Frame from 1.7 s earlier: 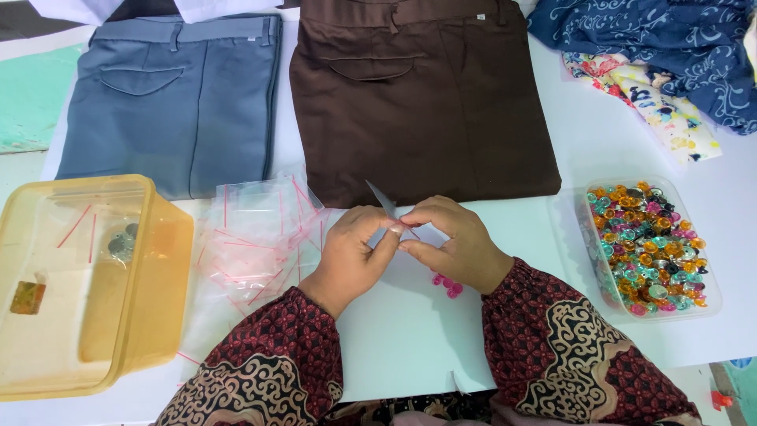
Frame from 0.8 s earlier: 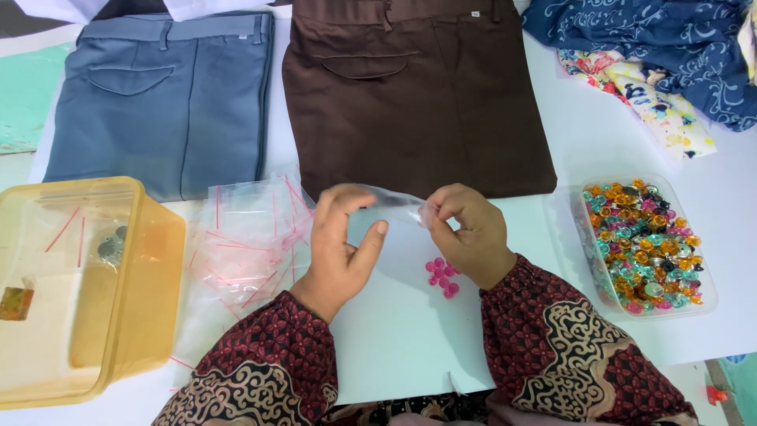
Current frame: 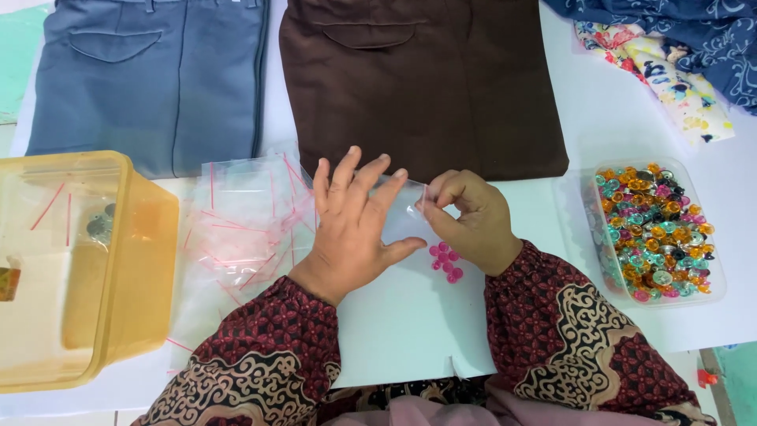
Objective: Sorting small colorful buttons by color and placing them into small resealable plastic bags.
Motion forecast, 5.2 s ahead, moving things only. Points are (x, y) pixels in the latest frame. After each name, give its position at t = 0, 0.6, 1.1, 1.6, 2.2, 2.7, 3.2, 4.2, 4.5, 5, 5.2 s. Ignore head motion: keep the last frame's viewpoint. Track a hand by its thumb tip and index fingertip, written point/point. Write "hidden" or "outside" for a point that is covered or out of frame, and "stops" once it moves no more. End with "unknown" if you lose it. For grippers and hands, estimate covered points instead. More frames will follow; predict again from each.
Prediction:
small clear zip bag: (405, 204) (401, 214) (404, 221) (409, 220) (392, 219) (397, 224) (407, 241) (393, 221) (416, 245) (376, 211) (387, 213)
pink button: hidden hidden hidden hidden (460, 254) (459, 244) (431, 238) (387, 225) hidden hidden hidden
left hand: (424, 241)/(404, 173) (409, 226)/(402, 186) (409, 216)/(411, 192) (409, 219)/(413, 191) (417, 238)/(401, 190) (420, 241)/(409, 192) (431, 258)/(425, 210) (417, 238)/(406, 193) (441, 266)/(433, 219) (397, 220)/(380, 179) (409, 229)/(394, 185)
right hand: (422, 206)/(441, 210) (421, 210)/(414, 214) (398, 226)/(404, 214) (400, 232)/(408, 218) (468, 257)/(455, 239) (463, 246)/(457, 251) (430, 246)/(425, 231) (449, 240)/(451, 246) (445, 254)/(449, 247) (431, 255)/(437, 249) (427, 263)/(437, 258)

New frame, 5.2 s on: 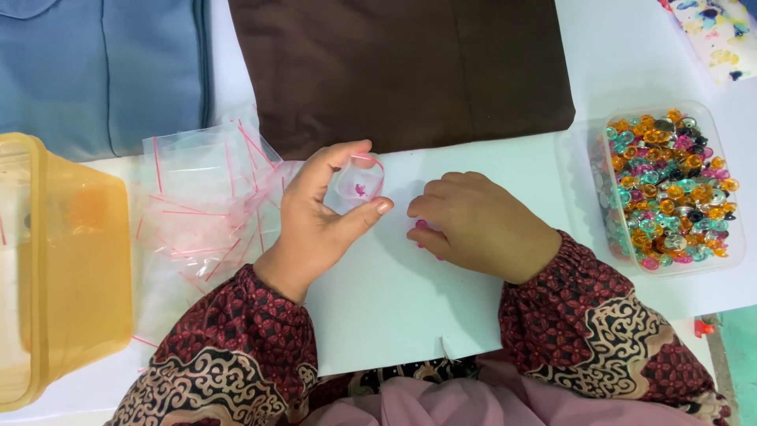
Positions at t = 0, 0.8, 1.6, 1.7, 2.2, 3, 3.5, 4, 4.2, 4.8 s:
small clear zip bag: (358, 182) (394, 215) (354, 174) (355, 173) (365, 181) (396, 216) (384, 210) (362, 185) (365, 191) (370, 196)
pink buttons: (421, 225) (401, 214) hidden hidden hidden hidden hidden hidden hidden hidden
pink buttons: hidden hidden (432, 232) (435, 229) (364, 190) hidden hidden hidden hidden hidden
pair of pink buttons: (428, 240) (428, 240) (428, 240) (428, 240) (428, 240) (428, 240) (428, 240) (428, 240) (428, 240) (434, 216)
left hand: (387, 200)/(364, 148) (421, 232)/(413, 178) (385, 190)/(359, 136) (386, 189)/(360, 135) (395, 198)/(372, 142) (412, 238)/(407, 182) (406, 227)/(395, 174) (386, 203)/(365, 155) (390, 205)/(370, 156) (391, 207)/(376, 161)
right hand: (412, 234)/(424, 228) (416, 220)/(411, 205) (443, 232)/(438, 237) (443, 230)/(439, 236) (443, 177)/(441, 182) (419, 230)/(408, 223) (439, 193)/(429, 193) (432, 210)/(424, 208) (436, 247)/(428, 233) (428, 224)/(429, 228)

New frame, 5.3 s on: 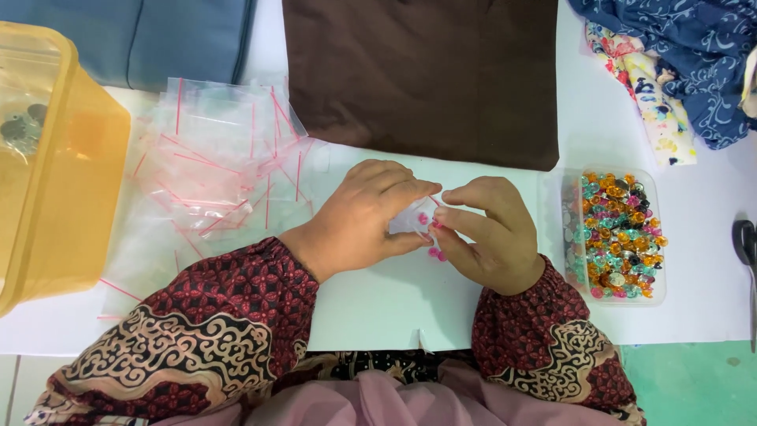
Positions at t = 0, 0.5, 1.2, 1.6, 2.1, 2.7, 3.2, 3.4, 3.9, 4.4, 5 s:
small clear zip bag: (415, 218) (411, 206) (403, 188) (410, 205) (388, 166) (412, 209) (389, 165) (372, 139) (396, 133) (405, 129) (400, 117)
pair of pink buttons: (436, 253) (436, 253) (439, 253) (473, 222) (467, 219) hidden hidden hidden hidden hidden hidden
left hand: (426, 235)/(434, 189) (423, 223)/(429, 178) (414, 204)/(418, 159) (420, 221)/(427, 176) (410, 193)/(405, 140) (422, 228)/(431, 180) (417, 191)/(388, 154) (400, 168)/(363, 115) (383, 143)/(386, 149) (389, 149)/(388, 135) (392, 164)/(391, 138)
right hand: (433, 225)/(436, 215) (457, 213)/(455, 196) (433, 261)/(441, 259) (464, 230)/(472, 225) (462, 220)/(467, 211) (446, 218)/(446, 198) (384, 208)/(404, 176) (377, 159)/(376, 156) (403, 144)/(397, 133) (423, 138)/(410, 141) (406, 155)/(414, 125)

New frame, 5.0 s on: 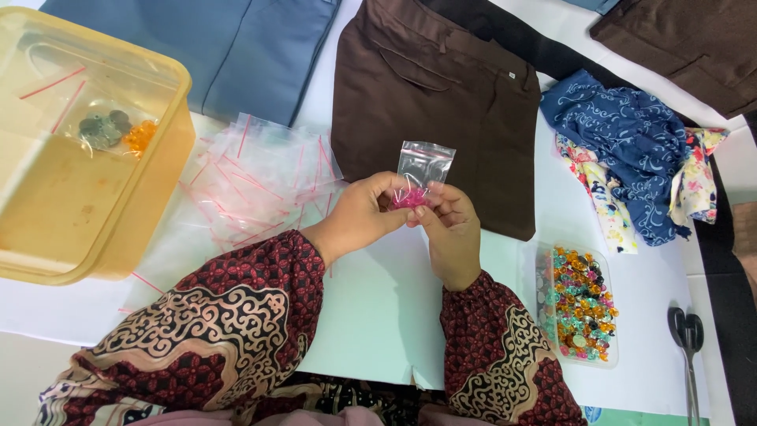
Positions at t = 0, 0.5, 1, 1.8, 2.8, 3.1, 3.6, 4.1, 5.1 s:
small clear zip bag: (421, 178) (420, 181) (425, 194) (427, 198) (418, 209) (416, 212) (414, 213) (415, 215) (418, 218)
left hand: (411, 213)/(414, 192) (411, 207)/(415, 194) (414, 204)/(421, 198) (412, 206)/(415, 190) (406, 204)/(411, 197) (403, 203)/(411, 194) (404, 202)/(411, 199) (407, 197)/(415, 199) (408, 203)/(415, 213)
right hand: (420, 208)/(429, 186) (421, 206)/(433, 185) (420, 205)/(422, 195) (427, 205)/(428, 203) (419, 213)/(423, 207) (423, 212)/(426, 208) (435, 204)/(436, 203) (446, 202)/(443, 201) (450, 206)/(450, 209)

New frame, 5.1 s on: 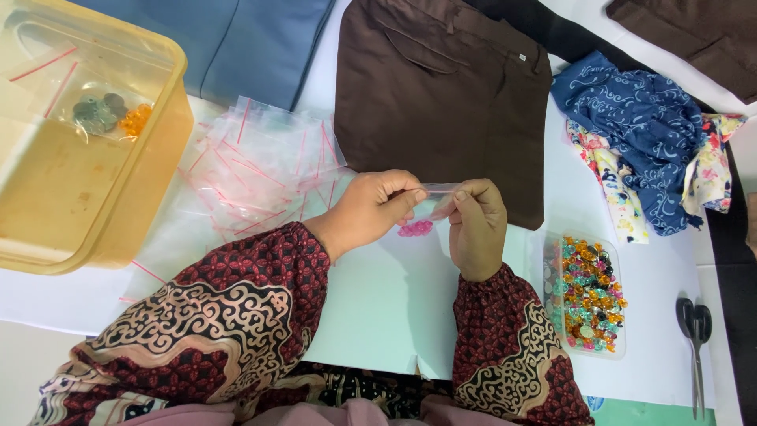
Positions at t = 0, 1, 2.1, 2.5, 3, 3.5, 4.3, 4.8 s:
small clear zip bag: (426, 207) (431, 181) (430, 172) (434, 169) (434, 168) (425, 167) (422, 169) (434, 183)
left hand: (417, 191)/(423, 202) (419, 200)/(417, 173) (419, 202)/(418, 172) (415, 192)/(419, 170) (414, 194)/(419, 170) (412, 189)/(420, 171) (408, 181)/(422, 172) (416, 180)/(425, 184)
right hand: (460, 194)/(459, 198) (429, 196)/(426, 191) (443, 193)/(449, 177) (443, 192)/(455, 174) (438, 197)/(452, 175) (440, 200)/(451, 173) (439, 196)/(452, 175) (446, 193)/(447, 184)

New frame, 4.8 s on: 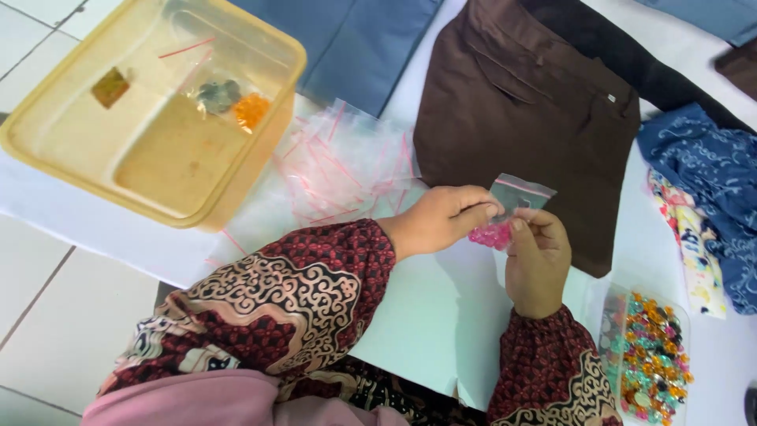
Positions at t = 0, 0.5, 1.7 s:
small clear zip bag: (511, 209) (498, 225) (96, 136)
left hand: (494, 203)/(501, 209) (496, 216)/(506, 214) (56, 49)/(68, 22)
right hand: (518, 221)/(521, 212) (518, 220)/(518, 218) (255, 59)/(257, 32)

